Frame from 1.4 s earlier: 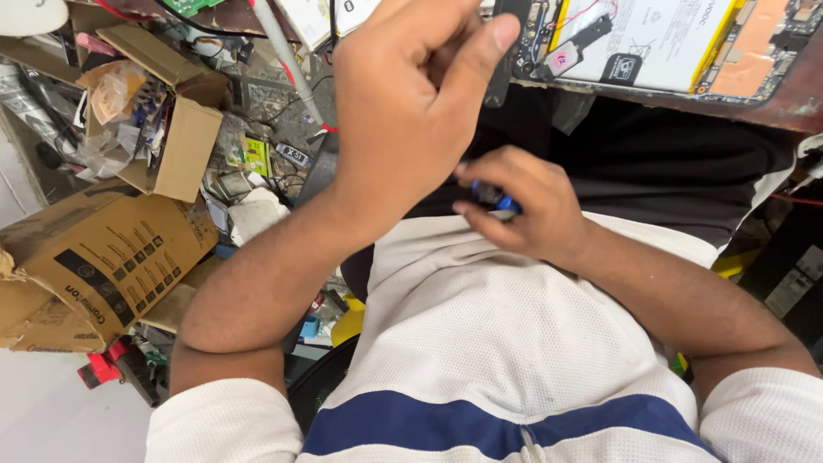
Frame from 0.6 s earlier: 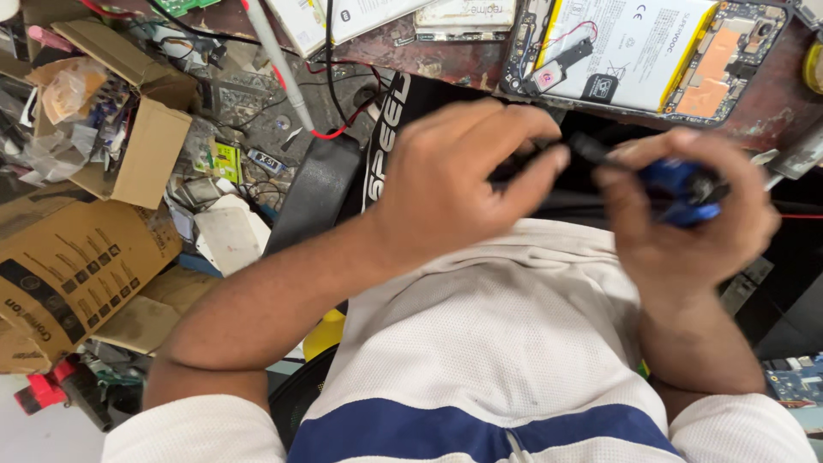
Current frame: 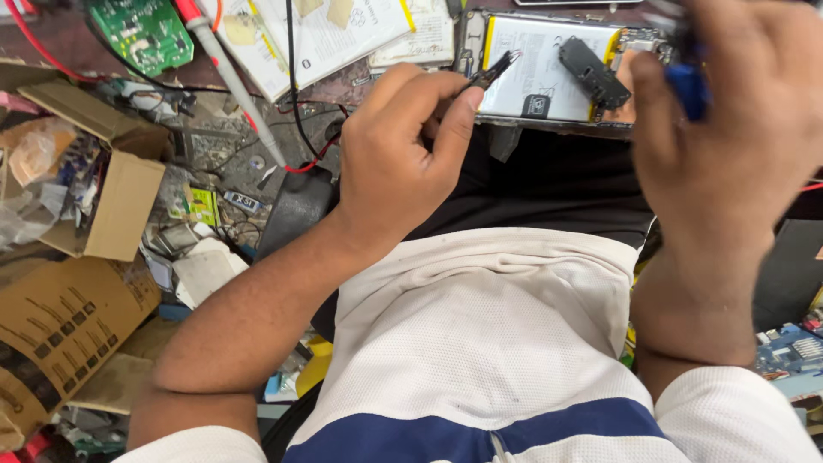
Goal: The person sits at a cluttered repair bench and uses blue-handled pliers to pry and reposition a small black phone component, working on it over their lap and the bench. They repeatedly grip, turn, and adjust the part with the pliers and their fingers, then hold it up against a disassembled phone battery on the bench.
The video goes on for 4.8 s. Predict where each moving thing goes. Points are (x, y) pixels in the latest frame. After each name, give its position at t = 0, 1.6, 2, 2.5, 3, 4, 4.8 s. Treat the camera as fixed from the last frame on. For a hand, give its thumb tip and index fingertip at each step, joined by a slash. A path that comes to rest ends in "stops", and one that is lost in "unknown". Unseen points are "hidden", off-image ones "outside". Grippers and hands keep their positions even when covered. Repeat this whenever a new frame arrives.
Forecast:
blue-handled cutting pliers: (684, 71) (619, 35) stops
small black speaker module with purple mark: (489, 75) (459, 50) (463, 49) (466, 51) (467, 52) stops
grey soldering iron: hidden hidden (580, 165) (568, 164) (567, 164) (613, 159) (619, 156)
left hand: (467, 97)/(455, 94) (431, 59)/(431, 64) (434, 61)/(431, 76) (439, 66)/(437, 76) stops
right hand: (650, 92)/(679, 33) (796, 162)/outside (545, 141)/(579, 133) (532, 133)/(565, 135) (531, 130)/(564, 132) (576, 133)/(596, 122) (588, 134)/(607, 123)

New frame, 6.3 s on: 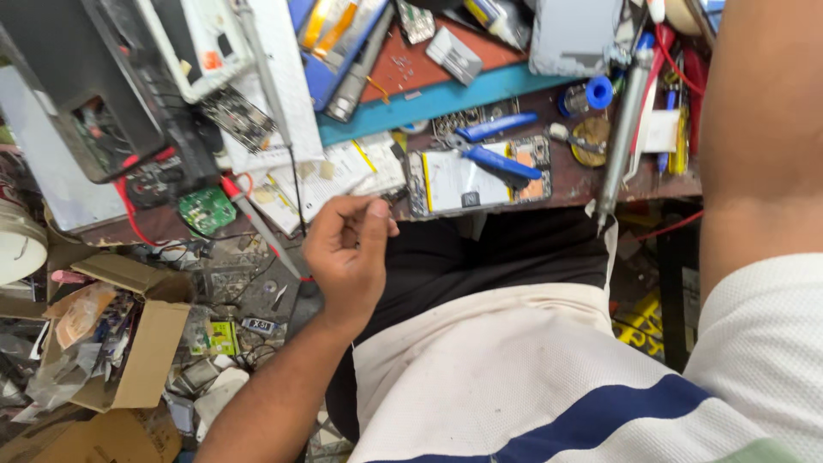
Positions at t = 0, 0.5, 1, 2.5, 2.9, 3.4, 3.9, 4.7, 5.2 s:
black oblong phone speaker housing: (507, 176) (507, 176) (507, 176) (507, 176) (524, 162) (491, 209) (478, 235) (492, 252) (488, 254)
small black speaker module with purple mark: (393, 201) (401, 180) (433, 204) (434, 196) (450, 202) (474, 231) (458, 237) hidden hidden
left hand: (379, 206)/(377, 207) (391, 190)/(382, 185) (431, 219)/(423, 202) (429, 214)/(423, 191) (442, 222)/(436, 194) (464, 239)/(465, 217) (475, 248)/(461, 217) (488, 266)/(481, 228) (495, 276)/(481, 239)

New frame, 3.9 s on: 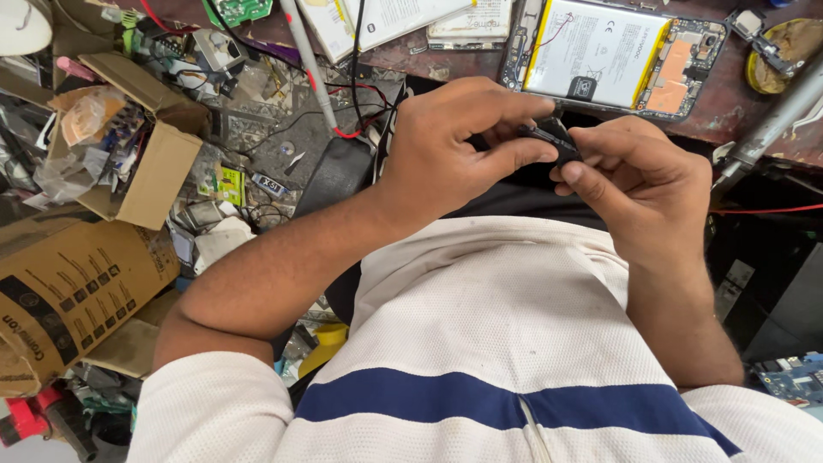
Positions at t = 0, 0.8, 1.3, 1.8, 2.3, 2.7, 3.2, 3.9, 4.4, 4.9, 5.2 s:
black oblong phone speaker housing: (556, 139) (564, 166) (561, 166) (569, 205) (563, 215) (562, 211) (559, 227) (559, 231) (569, 223) (566, 187) (563, 184)
small black speaker module with purple mark: (534, 131) hidden hidden (568, 204) (565, 218) (563, 215) (556, 225) (556, 227) (565, 218) hidden hidden
left hand: (549, 152)/(547, 105) (556, 180)/(566, 129) (563, 193)/(568, 139) (560, 226)/(574, 179) (555, 237)/(566, 202) (550, 232)/(568, 184) (541, 240)/(558, 181) (536, 244)/(540, 183) (547, 241)/(559, 163) (555, 203)/(549, 155) (558, 198)/(549, 154)
right hand: (569, 166)/(573, 134) (588, 165)/(574, 149) (563, 177)/(586, 155) (571, 216)/(597, 197) (565, 224)/(592, 225) (548, 230)/(579, 231) (539, 254)/(582, 252) (528, 251)/(580, 254) (549, 240)/(600, 240) (594, 207)/(586, 199) (593, 193)/(578, 197)

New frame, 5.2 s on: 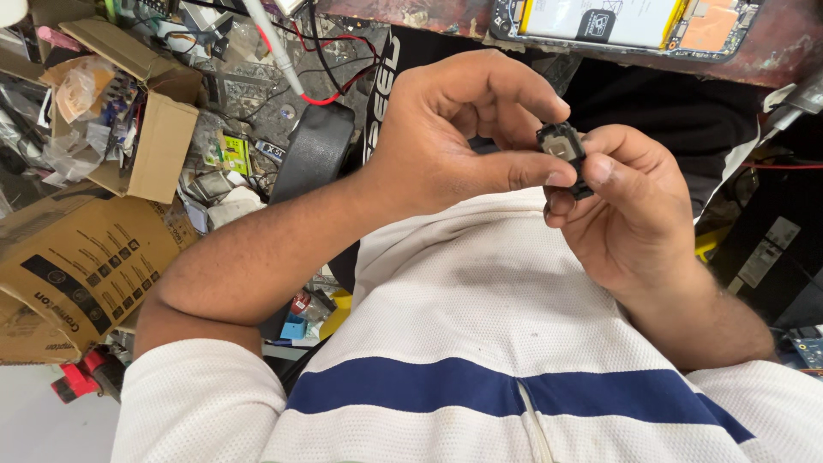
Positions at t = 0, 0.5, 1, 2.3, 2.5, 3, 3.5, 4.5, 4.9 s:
black oblong phone speaker housing: (564, 156) (567, 157) (574, 151) (569, 120) (574, 116) (578, 119) (571, 141) (567, 117) (557, 97)
left hand: (556, 175)/(546, 121) (551, 178)/(544, 120) (551, 166)/(553, 109) (549, 147)/(556, 96) (551, 143)/(559, 101) (553, 146)/(561, 97) (532, 150)/(553, 76) (539, 128)/(543, 71) (536, 119)/(531, 74)
right hand: (604, 161)/(586, 168) (603, 153)/(583, 169) (606, 146)/(583, 171) (569, 161)/(574, 119) (570, 157)/(570, 123) (571, 161)/(584, 115) (570, 199)/(650, 110) (566, 173)/(601, 128) (563, 150)/(584, 129)

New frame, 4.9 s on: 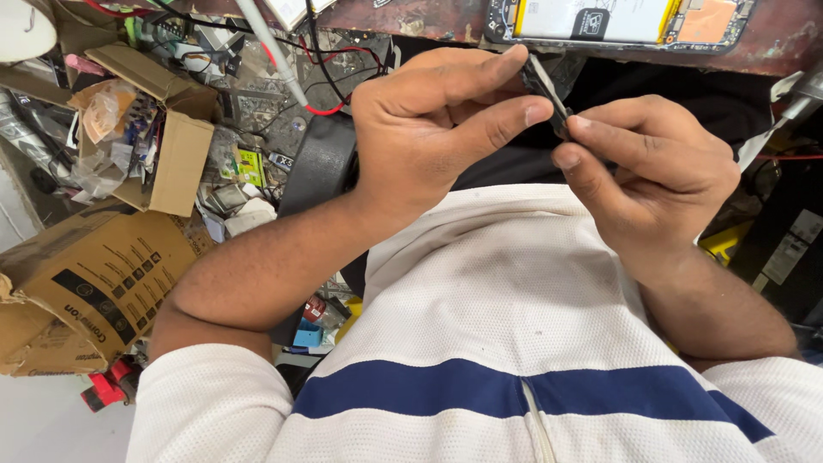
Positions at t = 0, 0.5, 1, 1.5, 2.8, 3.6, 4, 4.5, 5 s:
blue-handled cutting pliers: hidden hidden hidden hidden hidden (651, 150) (583, 168) (589, 155) (593, 158)
black oblong phone speaker housing: (547, 94) (548, 97) (545, 110) (553, 117) (540, 67) (553, 82) (553, 68) (550, 92) (555, 101)
left hand: (526, 116)/(517, 73) (525, 120)/(520, 72) (515, 95)/(512, 75) (522, 91)/(519, 78) (531, 88)/(545, 31) (532, 104)/(552, 56) (521, 86)/(545, 46) (533, 114)/(551, 64) (541, 121)/(558, 77)
right hand: (557, 146)/(577, 124) (558, 145)/(578, 127) (564, 145)/(583, 123) (566, 128)/(587, 115) unknown

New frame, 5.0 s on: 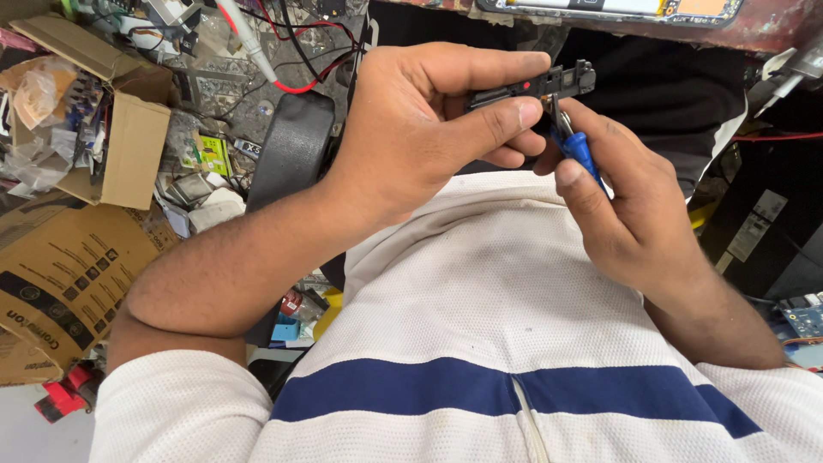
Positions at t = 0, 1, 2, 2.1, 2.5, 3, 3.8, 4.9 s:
blue-handled cutting pliers: (574, 145) (563, 146) (565, 129) (566, 129) (563, 131) (563, 144) (569, 148) (556, 140)
black oblong phone speaker housing: (538, 87) (542, 102) (540, 99) (540, 99) (537, 100) (539, 113) (540, 121) (530, 117)
left hand: (524, 108)/(540, 62) (528, 118)/(547, 79) (530, 120)/(544, 80) (532, 120)/(546, 79) (526, 118)/(544, 84) (524, 128)/(542, 95) (527, 132)/(554, 104) (517, 133)/(543, 102)
right hand: (559, 165)/(555, 101) (568, 160)/(538, 133) (571, 143)/(545, 139) (575, 143)/(546, 139) (562, 157)/(546, 138) (566, 161)/(538, 143) (564, 161)/(538, 133) (568, 155)/(537, 153)

